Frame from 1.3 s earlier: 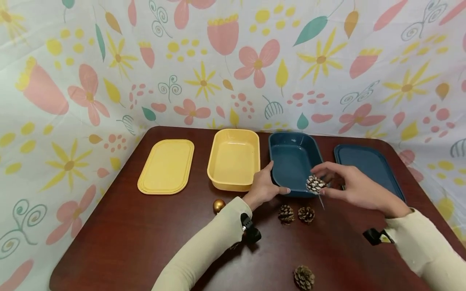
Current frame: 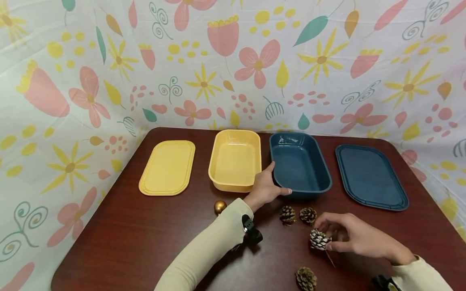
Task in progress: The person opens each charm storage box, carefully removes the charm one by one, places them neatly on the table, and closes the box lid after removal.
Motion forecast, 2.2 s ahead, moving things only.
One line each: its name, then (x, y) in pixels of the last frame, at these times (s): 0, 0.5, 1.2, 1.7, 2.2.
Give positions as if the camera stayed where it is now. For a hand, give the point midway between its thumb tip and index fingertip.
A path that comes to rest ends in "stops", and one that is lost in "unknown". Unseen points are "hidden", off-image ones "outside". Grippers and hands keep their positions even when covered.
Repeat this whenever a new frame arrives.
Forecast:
white-tipped pine cone: hidden (322, 249) (328, 260) (329, 261) (329, 265)

